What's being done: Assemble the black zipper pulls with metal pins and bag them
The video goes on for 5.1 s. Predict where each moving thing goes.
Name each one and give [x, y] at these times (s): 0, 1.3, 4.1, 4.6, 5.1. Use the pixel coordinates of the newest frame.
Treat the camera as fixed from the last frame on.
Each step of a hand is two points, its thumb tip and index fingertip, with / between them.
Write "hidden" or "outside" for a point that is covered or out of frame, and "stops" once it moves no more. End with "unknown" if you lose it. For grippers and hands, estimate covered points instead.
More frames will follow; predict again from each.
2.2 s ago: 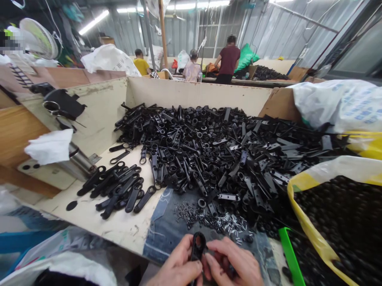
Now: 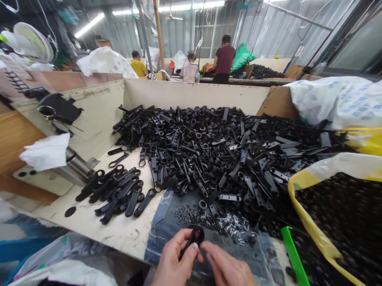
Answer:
black zipper pull with ring end: [192, 242] [166, 228] [181, 285] outside [164, 271]
left hand: [202, 240]/[201, 238] [176, 228]/[172, 224] outside/[192, 264] outside [150, 281]/[161, 276]
right hand: [212, 260]/[200, 248] [221, 249]/[214, 231] unknown

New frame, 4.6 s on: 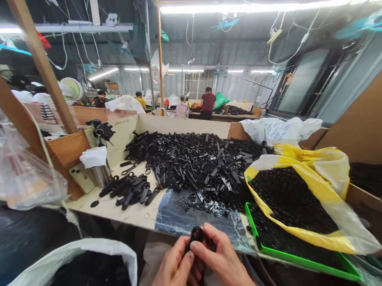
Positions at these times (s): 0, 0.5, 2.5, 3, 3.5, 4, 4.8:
black zipper pull with ring end: [195, 241] [173, 222] [189, 209] [193, 218] [192, 220] [195, 223] [190, 226]
left hand: [195, 250]/[200, 248] [166, 224]/[170, 232] unknown
right hand: [194, 241]/[200, 249] [173, 223]/[173, 225] [196, 206]/[192, 200] [202, 218]/[195, 212] [198, 214]/[193, 205] [197, 216]/[193, 213] [195, 222]/[188, 219]

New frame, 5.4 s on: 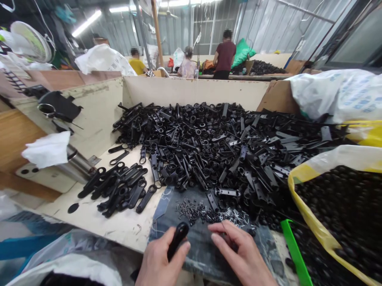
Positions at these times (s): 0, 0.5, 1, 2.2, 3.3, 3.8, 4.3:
black zipper pull with ring end: [177, 240] [190, 226] [175, 219] [177, 231] [196, 250] hidden hidden
thin metal pick tool: [227, 233] [223, 229] [211, 237] [211, 225] [231, 255] stops
left hand: [189, 242]/[188, 241] [185, 230]/[191, 233] [171, 221]/[175, 224] [188, 230]/[190, 240] [201, 247]/[201, 244] unknown
right hand: [212, 236]/[206, 232] [213, 220]/[210, 228] [201, 228]/[198, 235] [197, 229]/[194, 233] [210, 242]/[207, 241] unknown

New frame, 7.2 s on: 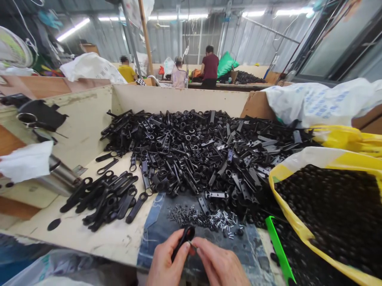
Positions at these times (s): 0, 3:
right hand: [201, 251]/[189, 247] [188, 247]/[186, 262]

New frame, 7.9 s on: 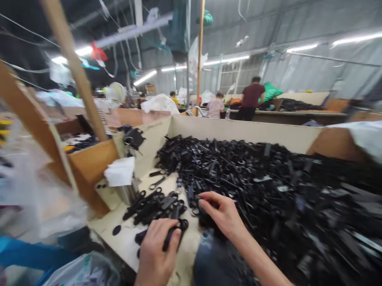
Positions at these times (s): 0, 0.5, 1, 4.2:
right hand: [199, 204]/[195, 205] [286, 280]/[279, 283] [291, 284]/[281, 274] outside

